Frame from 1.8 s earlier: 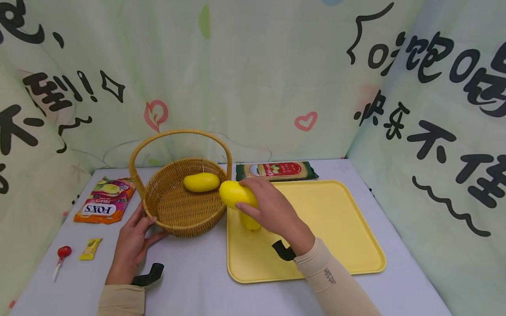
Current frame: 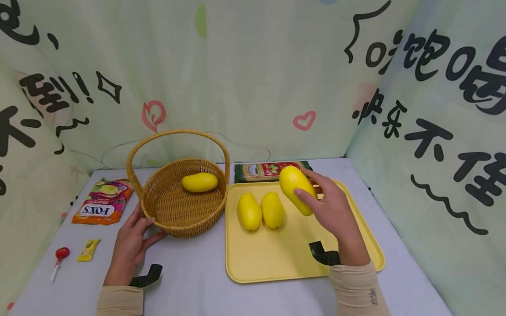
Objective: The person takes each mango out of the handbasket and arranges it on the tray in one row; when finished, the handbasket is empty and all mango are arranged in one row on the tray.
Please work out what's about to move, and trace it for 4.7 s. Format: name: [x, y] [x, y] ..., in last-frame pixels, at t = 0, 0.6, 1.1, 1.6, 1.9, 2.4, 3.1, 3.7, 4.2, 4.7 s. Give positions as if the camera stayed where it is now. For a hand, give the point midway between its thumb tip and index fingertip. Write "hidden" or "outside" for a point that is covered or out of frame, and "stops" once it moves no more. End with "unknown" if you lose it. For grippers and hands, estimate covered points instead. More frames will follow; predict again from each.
yellow mango: [297, 190] [304, 193] [300, 196] [297, 201] [296, 204] stops
right hand: [304, 179] [311, 181] [308, 186] [305, 191] [304, 194] [303, 196] [304, 197] [307, 193] [305, 188] [297, 188]

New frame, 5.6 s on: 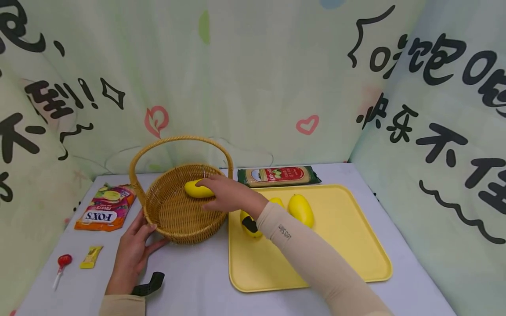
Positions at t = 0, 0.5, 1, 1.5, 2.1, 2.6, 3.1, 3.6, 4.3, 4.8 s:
yellow mango: [202, 189] [201, 189] [200, 188] [201, 188] [202, 190] [201, 192] [201, 200] [202, 204] [205, 209] [206, 209]
right hand: [208, 195] [207, 193] [204, 193] [206, 193] [205, 194] [204, 195] [202, 199] [202, 202] [204, 208] [204, 208]

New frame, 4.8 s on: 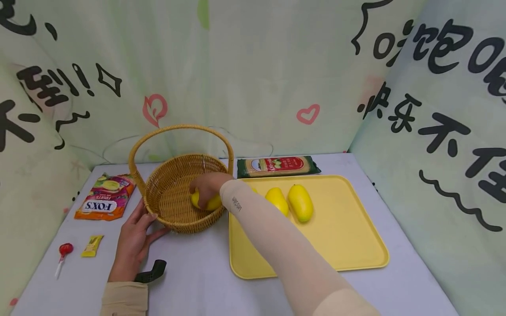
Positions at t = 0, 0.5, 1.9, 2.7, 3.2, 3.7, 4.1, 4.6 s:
yellow mango: [206, 200] [206, 196] [211, 191] [230, 199] [257, 200] [285, 198] [304, 196] [316, 195]
right hand: [204, 199] [203, 194] [212, 185] [235, 189] [261, 189] [288, 188] [306, 185] [319, 185]

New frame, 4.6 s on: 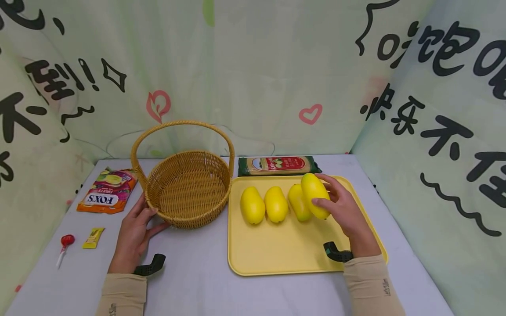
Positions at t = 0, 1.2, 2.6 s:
yellow mango: [316, 196] [327, 198] [324, 202]

